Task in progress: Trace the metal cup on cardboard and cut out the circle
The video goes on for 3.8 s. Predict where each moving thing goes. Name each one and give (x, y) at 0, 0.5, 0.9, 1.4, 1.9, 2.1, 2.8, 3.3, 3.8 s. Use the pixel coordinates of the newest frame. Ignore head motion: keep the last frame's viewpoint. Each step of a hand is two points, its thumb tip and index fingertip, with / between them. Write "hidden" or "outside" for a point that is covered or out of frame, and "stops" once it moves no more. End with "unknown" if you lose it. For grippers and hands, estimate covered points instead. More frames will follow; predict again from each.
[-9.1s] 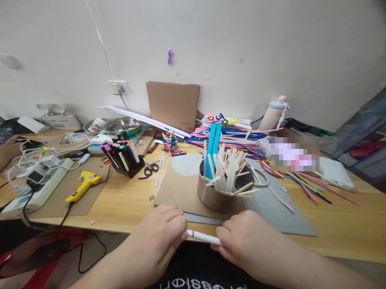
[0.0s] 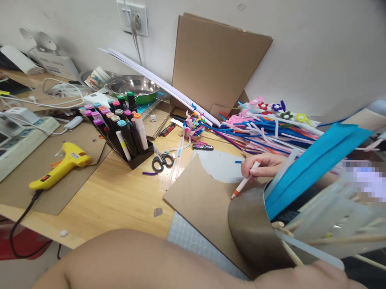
white marker with red tip: (245, 180) (255, 179) (297, 206) outside outside outside outside outside outside
right hand: (251, 173)/(247, 178) (257, 165)/(254, 171) unknown

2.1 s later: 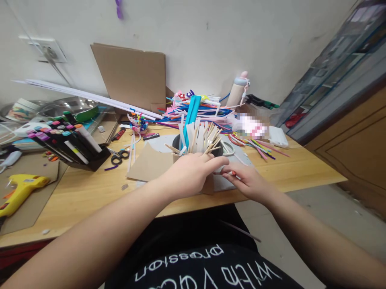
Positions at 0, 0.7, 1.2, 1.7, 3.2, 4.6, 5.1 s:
white marker with red tip: (229, 173) (212, 184) (220, 177) (231, 172) (209, 189) (138, 149) (150, 147)
left hand: (208, 170)/(224, 165) (210, 180)/(233, 159) (208, 176)/(232, 160) (205, 172)/(240, 161) (155, 163)/(161, 165) (145, 150)/(144, 149) (155, 146)/(155, 145)
right hand: (224, 175)/(221, 177) (206, 186)/(202, 190) (216, 177)/(214, 182) (227, 172)/(227, 178) (210, 189)/(207, 190) (206, 136)/(203, 132) (206, 153)/(202, 148)

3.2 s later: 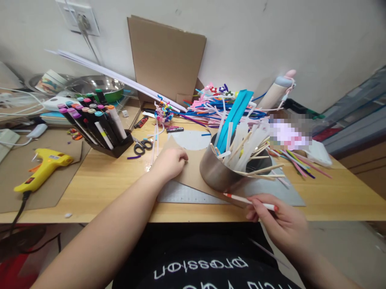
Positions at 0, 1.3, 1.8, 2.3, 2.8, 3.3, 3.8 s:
white marker with red tip: (251, 201) (175, 142) (182, 140) (181, 142) (198, 142) (192, 153) (202, 175)
left hand: (182, 158)/(188, 162) (184, 144)/(181, 142) (188, 141)/(187, 139) (188, 142)/(186, 142) (202, 143)/(203, 144) (195, 153)/(197, 155) (199, 178)/(203, 179)
right hand: (254, 203)/(248, 203) (256, 139)/(247, 133) (255, 159)/(247, 152) (251, 173)/(231, 149) (252, 176)/(228, 151) (249, 174)/(227, 151) (252, 177)/(229, 150)

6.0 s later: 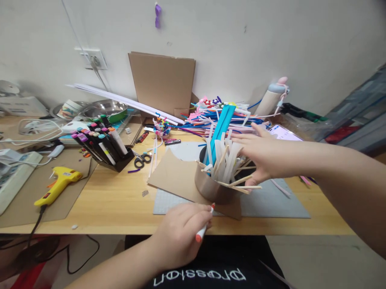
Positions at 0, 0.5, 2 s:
white marker with red tip: (204, 225) (232, 249) (260, 187)
left hand: (202, 226)/(214, 216) (229, 247)/(240, 234) (204, 196)/(226, 180)
right hand: (243, 178)/(227, 154) (233, 237)/(223, 222) (248, 186)/(252, 193)

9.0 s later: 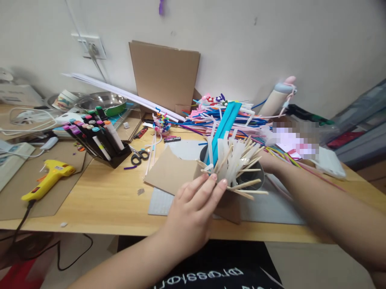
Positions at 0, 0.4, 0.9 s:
white marker with red tip: hidden (264, 169) (345, 190)
left hand: (206, 206)/(225, 184) (206, 209)/(227, 182) (147, 148)/(152, 146)
right hand: (232, 155)/(228, 156) (251, 174)/(249, 174) (333, 182)/(329, 185)

